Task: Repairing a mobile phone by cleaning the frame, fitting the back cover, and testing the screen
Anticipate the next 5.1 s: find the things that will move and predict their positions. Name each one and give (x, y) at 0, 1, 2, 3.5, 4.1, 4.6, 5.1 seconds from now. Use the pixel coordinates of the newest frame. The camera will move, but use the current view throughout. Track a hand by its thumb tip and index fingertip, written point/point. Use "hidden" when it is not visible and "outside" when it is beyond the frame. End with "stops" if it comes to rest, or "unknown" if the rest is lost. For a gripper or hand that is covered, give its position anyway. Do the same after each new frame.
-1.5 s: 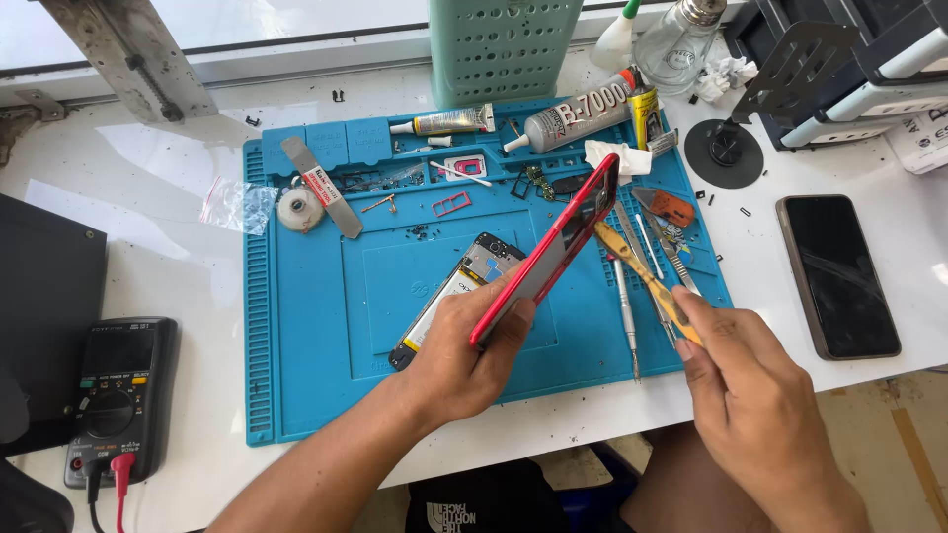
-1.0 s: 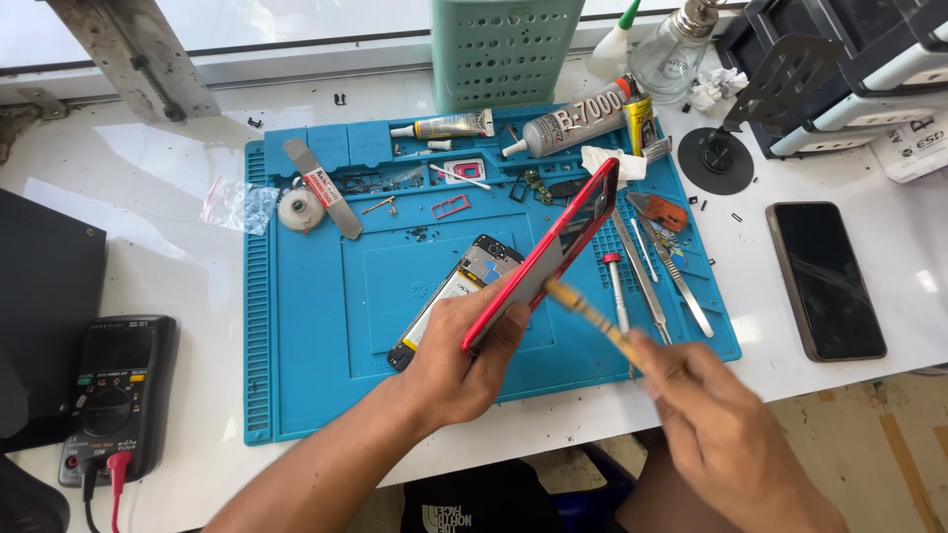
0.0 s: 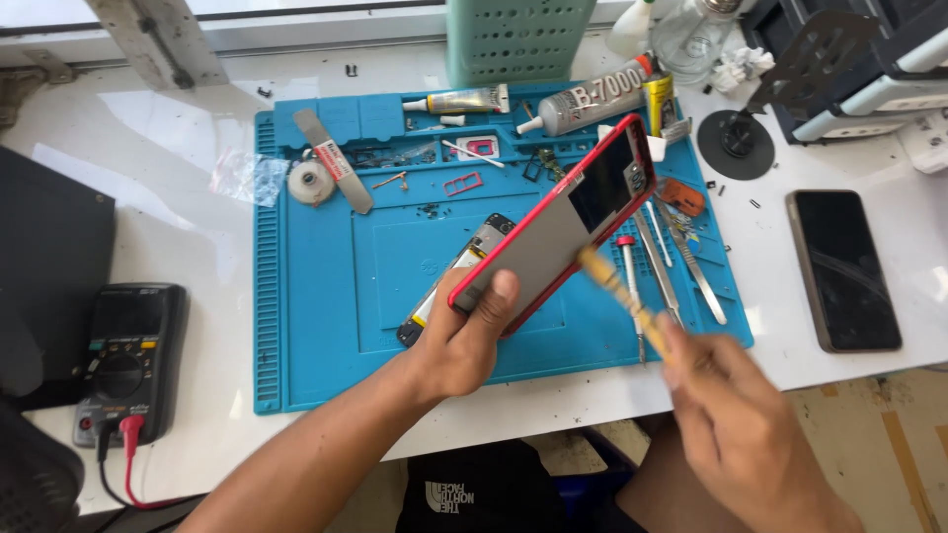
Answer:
red phone back cover: (552, 227) (554, 269) (420, 207) (440, 208) stops
yellow toothbrush: (640, 315) (642, 203) (539, 315) (558, 324) (531, 343) (538, 339) (562, 320)
left hand: (512, 279)/(512, 321) (502, 268)/(596, 272) (364, 198)/(471, 170) (376, 195)/(488, 174) (388, 239)/(489, 176) (388, 258)/(491, 181) (394, 227)/(495, 181)
right hand: (674, 382)/(664, 318) (591, 270)/(603, 248) (576, 389)/(561, 328) (596, 394)/(583, 339) (562, 421)/(552, 355) (572, 412)/(562, 346) (599, 379)/(583, 329)

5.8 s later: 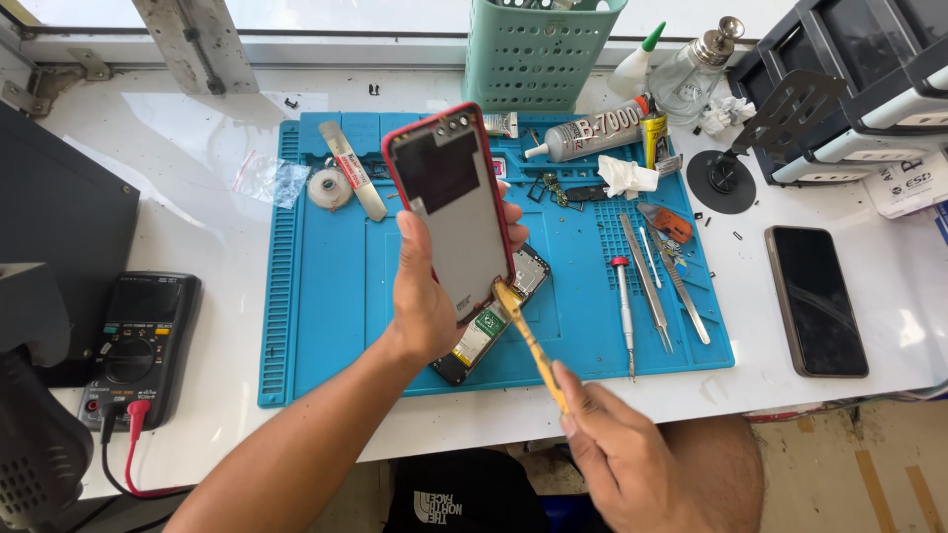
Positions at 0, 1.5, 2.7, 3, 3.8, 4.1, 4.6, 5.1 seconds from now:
red phone back cover: (452, 216) (472, 225) (463, 215) (475, 216) (501, 213) (499, 208) (509, 234) (545, 347)
yellow toothbrush: (539, 355) (496, 398) (510, 392) (565, 352) (520, 379) (544, 359) (579, 334) (666, 216)
left hand: (399, 221)/(497, 190) (412, 245)/(516, 200) (411, 236)/(496, 182) (425, 217)/(519, 189) (453, 214)/(542, 197) (445, 201)/(540, 191) (460, 198)/(554, 200) (512, 236)/(591, 329)
right hand: (567, 426)/(556, 363) (521, 476)/(521, 410) (547, 463)/(529, 399) (593, 412)/(582, 354) (556, 443)/(540, 382) (563, 430)/(568, 362) (610, 419)/(605, 350) (639, 288)/(644, 262)

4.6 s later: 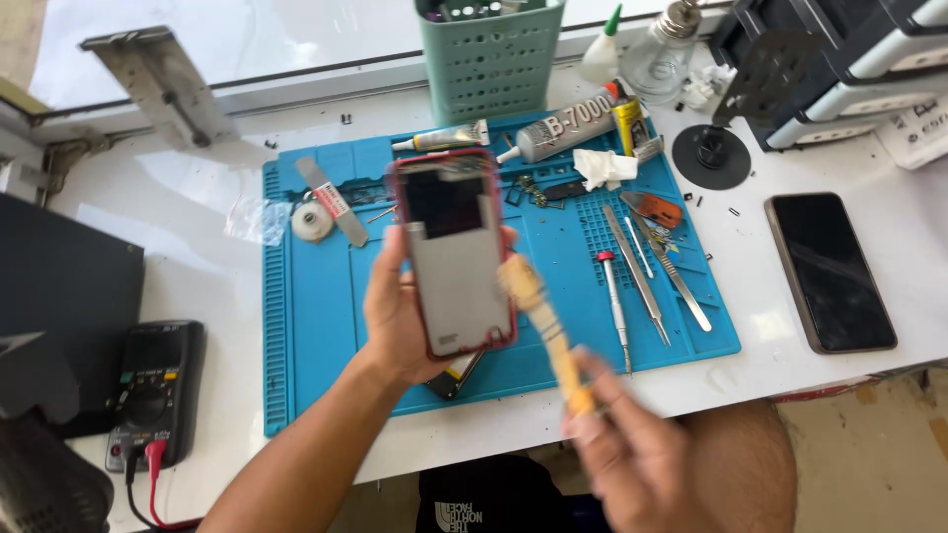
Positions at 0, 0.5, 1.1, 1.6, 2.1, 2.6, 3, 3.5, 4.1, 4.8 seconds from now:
red phone back cover: (452, 255) (516, 357) (457, 290) (463, 321) (471, 335) (421, 298) (457, 321) (412, 296) (383, 302) (373, 297)
yellow toothbrush: (552, 339) (616, 211) (559, 281) (506, 301) (503, 291) (515, 352) (508, 305) (532, 366) (519, 382) (510, 423)
left hand: (394, 229)/(495, 213) (457, 256)/(560, 333) (440, 301)/(439, 207) (398, 242)/(456, 212) (438, 266)/(468, 229) (383, 252)/(407, 194) (428, 264)/(458, 219) (369, 244)/(394, 193) (351, 290)/(368, 195) (336, 304)/(339, 203)
right hand: (589, 422)/(583, 351) (603, 285)/(610, 257) (533, 341)/(544, 335) (537, 360)/(537, 302) (549, 347)/(531, 296) (569, 408)/(545, 356) (554, 358)/(535, 308) (588, 419)/(566, 370) (566, 442)/(553, 386) (560, 478)/(543, 423)

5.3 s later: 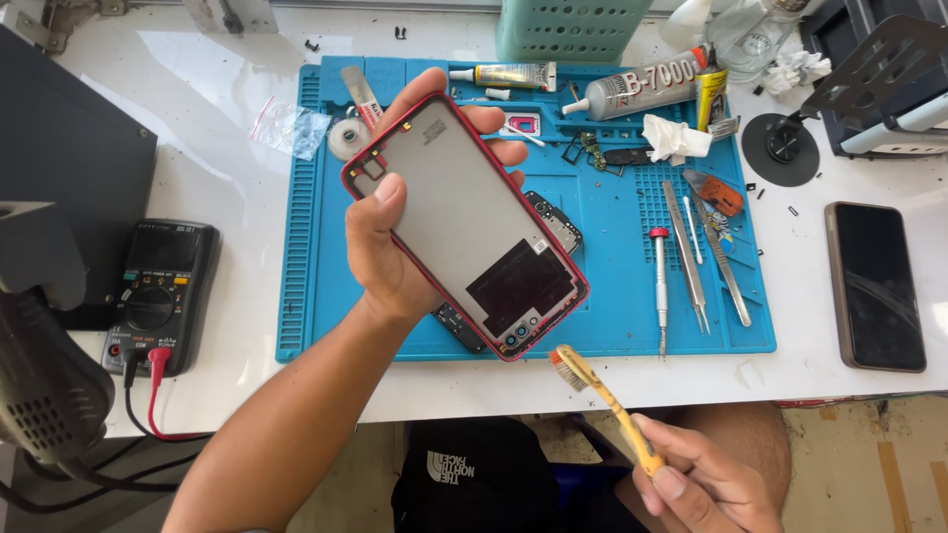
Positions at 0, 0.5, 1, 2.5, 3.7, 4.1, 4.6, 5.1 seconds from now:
red phone back cover: (465, 227) (468, 227) (478, 224) (711, 270) (705, 328) (620, 263) (542, 230) (541, 242)
yellow toothbrush: (619, 413) (629, 401) (740, 293) (714, 273) stops
opened phone body with battery: (551, 230) (551, 230) (551, 230) (551, 230) (522, 255) (528, 226) (507, 235) hidden
left hand: (398, 180)/(439, 80) (401, 181)/(449, 83) (443, 177)/(452, 96) (611, 299)/(603, 237) (530, 236)/(530, 235) (501, 211)/(540, 206) (462, 175)/(576, 201) (513, 202)/(569, 203)
right hand: (665, 480)/(647, 420) (663, 472)/(651, 402) (754, 360)/(774, 324) (621, 315)/(654, 229) (673, 386)/(680, 302) (592, 338)/(637, 244) (522, 287)/(575, 210) (522, 291)/(562, 220)

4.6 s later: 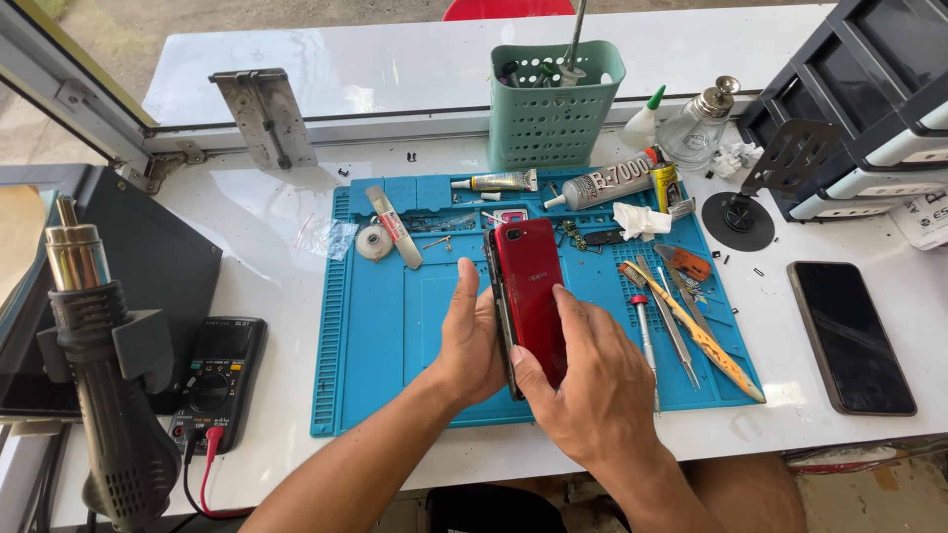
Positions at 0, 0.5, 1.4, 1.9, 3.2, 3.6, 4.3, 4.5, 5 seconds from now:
red phone back cover: (532, 303) (532, 313) (493, 289) (498, 286) (498, 293) (505, 292) (493, 293) stops
opened phone body with battery: (501, 309) hidden hidden hidden hidden hidden (520, 299) (522, 300) hidden
left hand: (463, 264)/(559, 278) (505, 283)/(555, 280) (471, 266)/(503, 248) (478, 272)/(513, 252) (449, 252)/(473, 277) (459, 251)/(492, 266) (448, 251)/(484, 257) stops
right hand: (519, 352)/(558, 285) (519, 355)/(550, 294) (523, 363)/(510, 343) (515, 362)/(502, 354) (503, 367)/(494, 342) (491, 374)/(480, 407) (493, 387)/(497, 372) (492, 386)/(496, 360) (507, 382)/(502, 388)

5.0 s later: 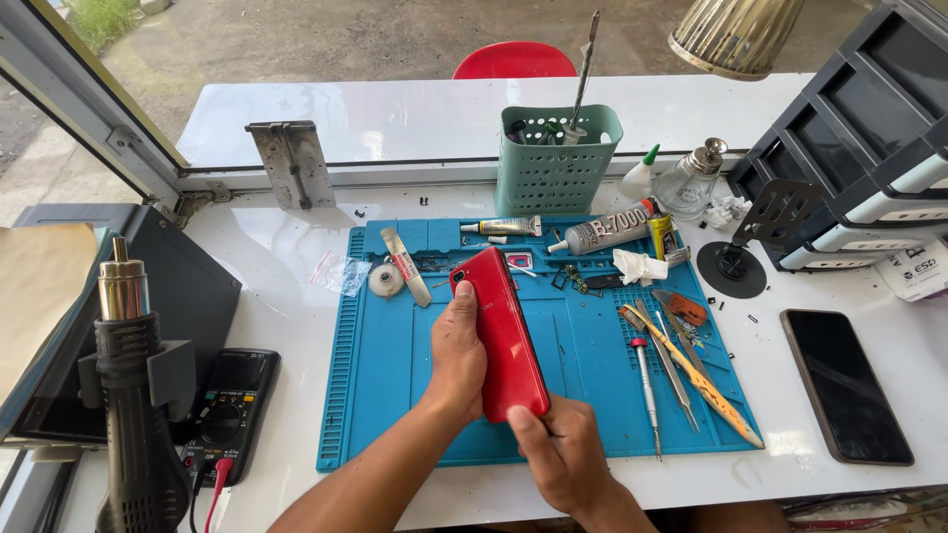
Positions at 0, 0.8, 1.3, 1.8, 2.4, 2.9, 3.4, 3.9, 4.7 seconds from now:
red phone back cover: (502, 333) (504, 341) (517, 357) (524, 367) (529, 369) (527, 367) (532, 355) (525, 340) (526, 341)
left hand: (464, 292)/(492, 295) (475, 292)/(501, 298) (500, 299)/(518, 315) (512, 305)/(535, 314) (518, 306)/(540, 314) (517, 292)/(536, 321) (533, 298)/(536, 322) (523, 320)/(523, 332) (499, 294)/(525, 291)
right hand: (512, 418)/(505, 425) (536, 412)/(534, 445) (543, 399)/(554, 432) (554, 377)/(553, 402) (559, 344)/(543, 358) (554, 302)/(557, 355) (581, 283)/(537, 284) (574, 287)/(536, 288) (555, 302)/(515, 302)

